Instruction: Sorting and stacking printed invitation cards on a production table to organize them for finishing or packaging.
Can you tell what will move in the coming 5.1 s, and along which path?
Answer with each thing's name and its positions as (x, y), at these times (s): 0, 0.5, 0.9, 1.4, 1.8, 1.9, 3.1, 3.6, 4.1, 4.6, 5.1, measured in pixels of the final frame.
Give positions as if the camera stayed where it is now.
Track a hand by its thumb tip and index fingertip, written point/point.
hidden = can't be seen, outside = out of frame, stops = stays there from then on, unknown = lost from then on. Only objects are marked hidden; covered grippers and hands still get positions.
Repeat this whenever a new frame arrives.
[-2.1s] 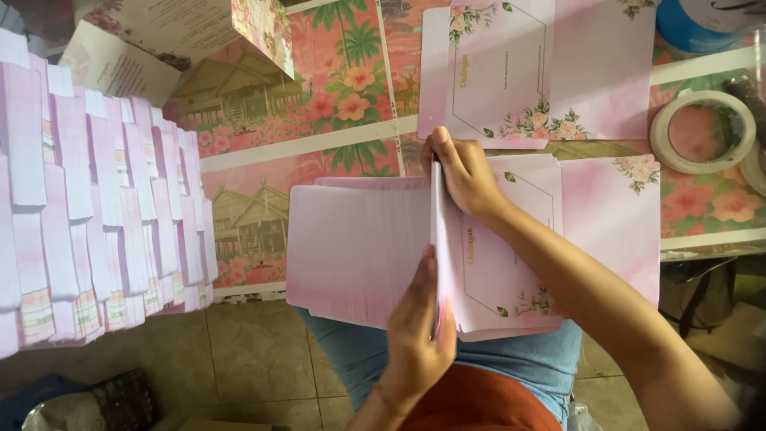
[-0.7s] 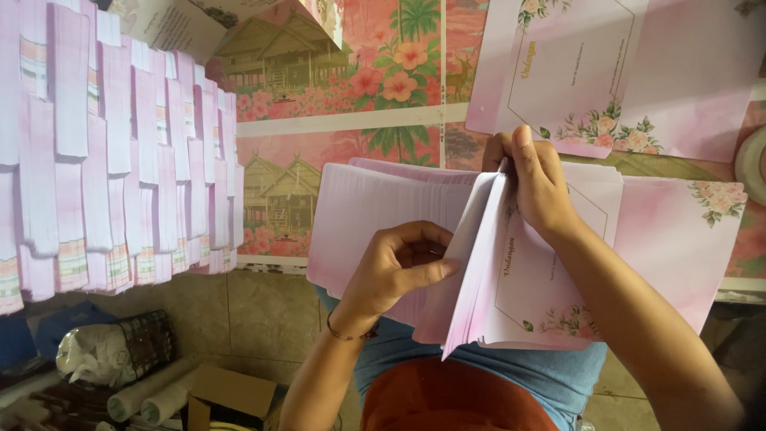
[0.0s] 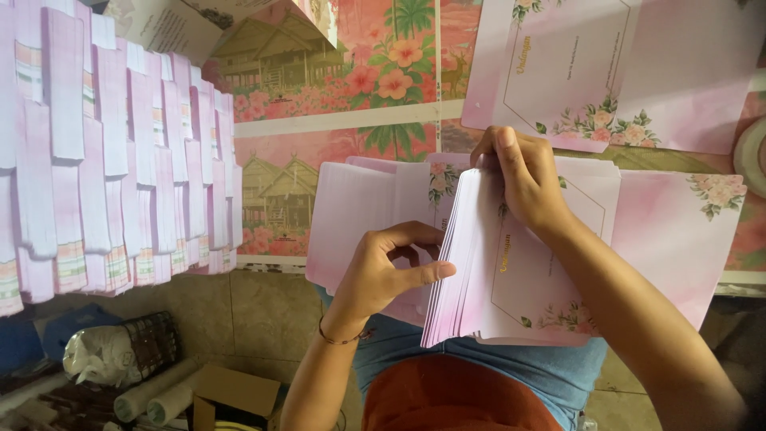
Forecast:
thick stack of pink floral invitation cards: (419, 245) (420, 244) (415, 246) (420, 246) (422, 248) (423, 249) (417, 245) (417, 245) (479, 249) (434, 230) (465, 273)
thin batch of pink floral invitation cards: (569, 257) (569, 256) (571, 257) (577, 251) (581, 251) (584, 252) (568, 259) (460, 92) (430, 45) stops
left hand: (451, 271)/(449, 245) (452, 268)/(453, 248) (444, 263)/(445, 244) (429, 249)/(426, 218) (450, 252)/(450, 240) (456, 262)/(452, 243) (464, 285)/(426, 247) (373, 116)/(352, 70) (349, 203)/(301, 214) (359, 208)/(341, 199) (367, 253)/(362, 226)
right hand: (506, 127)/(477, 171) (510, 124)/(480, 174) (510, 129)/(479, 172) (493, 127)/(466, 152) (500, 126)/(478, 163) (501, 127)/(481, 168) (478, 143)/(475, 158) (743, 298)/(713, 322) (605, 273)/(599, 289) (483, 309)/(484, 278) (538, 291)/(554, 289)

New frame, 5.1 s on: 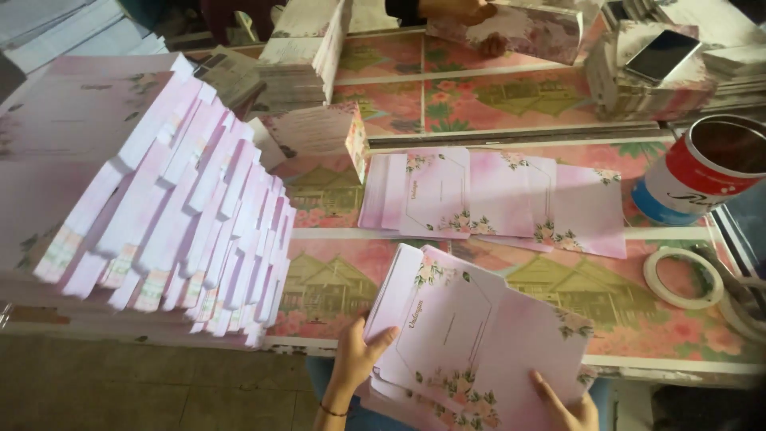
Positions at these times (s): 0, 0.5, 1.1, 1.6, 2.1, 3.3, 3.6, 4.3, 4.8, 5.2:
thick stack of pink floral invitation cards: (476, 347) (474, 338) (452, 313) (436, 298) (435, 295) (424, 304) (423, 315) (432, 313) (441, 309) (457, 338)
left hand: (396, 329)/(388, 312) (357, 338)/(333, 290) (368, 326)/(330, 280) (379, 320)/(338, 279) (364, 313)/(345, 291) (351, 312)/(321, 280) (344, 323)/(346, 302) (357, 316)/(361, 318) (351, 339)/(336, 320) (343, 330)/(356, 324)
right hand: (534, 371)/(546, 379) (564, 357)/(589, 321) (522, 332)/(551, 281) (451, 354)/(466, 287) (445, 304)/(461, 279) (498, 314)/(515, 277) (504, 327)/(504, 293) (511, 320)/(508, 287) (505, 304)/(500, 291) (514, 332)/(510, 315)

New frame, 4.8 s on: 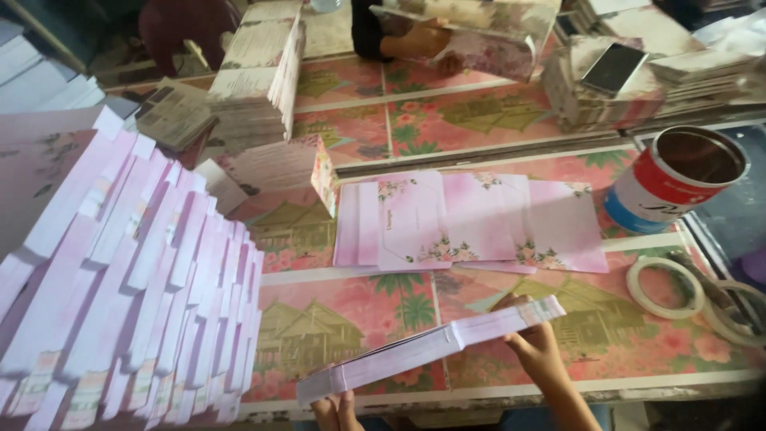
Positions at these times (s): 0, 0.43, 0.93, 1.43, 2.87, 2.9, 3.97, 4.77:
thick stack of pink floral invitation cards: (437, 345) (456, 369) (373, 228) outside hidden hidden hidden hidden
single pink floral invitation card: (545, 225) (545, 225) hidden hidden (536, 222) (534, 223) (532, 216) (491, 316)
left hand: (344, 389)/(325, 367) (333, 372)/(346, 362) (247, 423)/(226, 422) outside (264, 358)/(256, 351) (264, 358)/(256, 351) (406, 315)/(403, 296) (426, 403)/(402, 371)
right hand: (504, 334)/(496, 319) (512, 357)/(506, 338) (472, 217)/(474, 209) (10, 1)/(36, 9) (519, 230)/(539, 228) (524, 243)/(543, 244) (572, 259)/(581, 257) (604, 416)/(595, 400)

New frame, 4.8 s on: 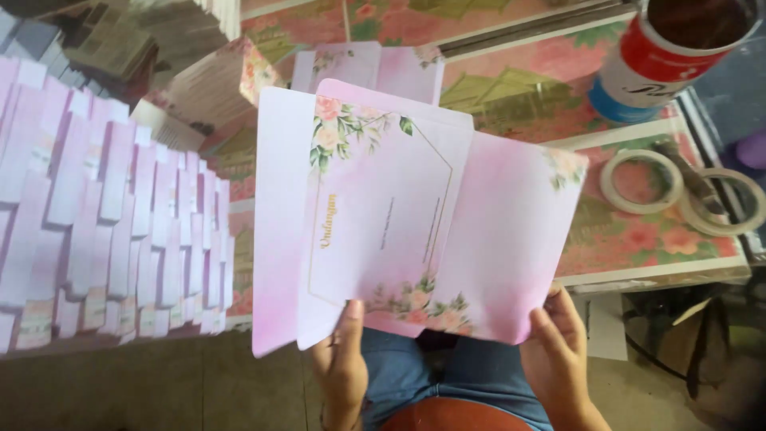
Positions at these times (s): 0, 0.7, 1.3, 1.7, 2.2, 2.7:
single pink floral invitation card: (416, 221) (399, 229) (428, 222) (418, 217) (405, 199) (367, 90)
left hand: (357, 308)/(339, 280) (352, 329)/(333, 297) (364, 287)/(374, 297) (358, 292)/(368, 299) (352, 255)/(364, 271) (321, 177)/(313, 175)
right hand: (532, 309)/(529, 294) (504, 311)/(512, 279) (513, 279)/(503, 271) (507, 277)/(498, 274) (514, 272)/(505, 253) (522, 263)/(514, 255)

